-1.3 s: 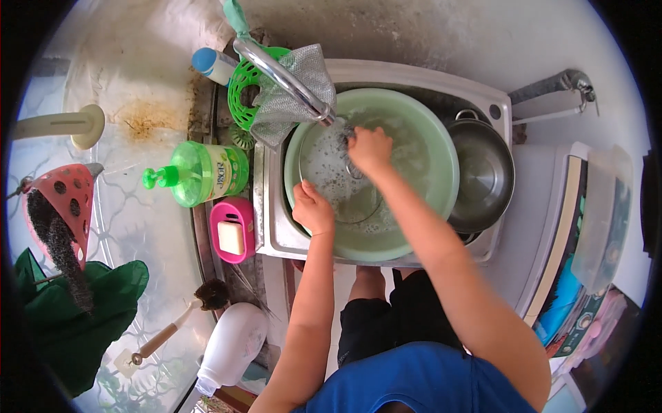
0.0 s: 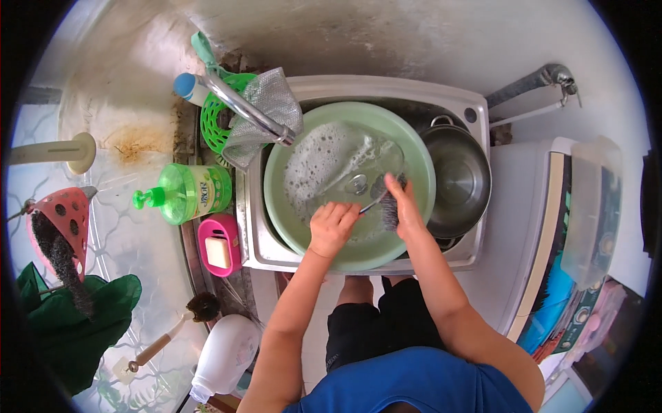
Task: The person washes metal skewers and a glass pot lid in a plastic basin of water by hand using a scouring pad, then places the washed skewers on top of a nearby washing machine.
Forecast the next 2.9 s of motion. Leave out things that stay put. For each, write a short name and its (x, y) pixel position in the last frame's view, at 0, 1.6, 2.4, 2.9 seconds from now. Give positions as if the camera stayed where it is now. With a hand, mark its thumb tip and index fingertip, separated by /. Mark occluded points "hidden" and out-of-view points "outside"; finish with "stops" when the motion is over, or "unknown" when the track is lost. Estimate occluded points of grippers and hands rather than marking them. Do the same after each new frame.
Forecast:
glass pot lid: (357, 185) (343, 186) (343, 188) (349, 186)
gray steel scouring pad: (390, 205) hidden (317, 207) (354, 200)
left hand: (352, 211)/(354, 206) (310, 206)/(312, 200) (299, 210)/(316, 199) (309, 209)/(314, 201)
right hand: (392, 175)/(386, 177) (355, 182)/(342, 165) (327, 212)/(311, 200) (360, 207)/(350, 191)

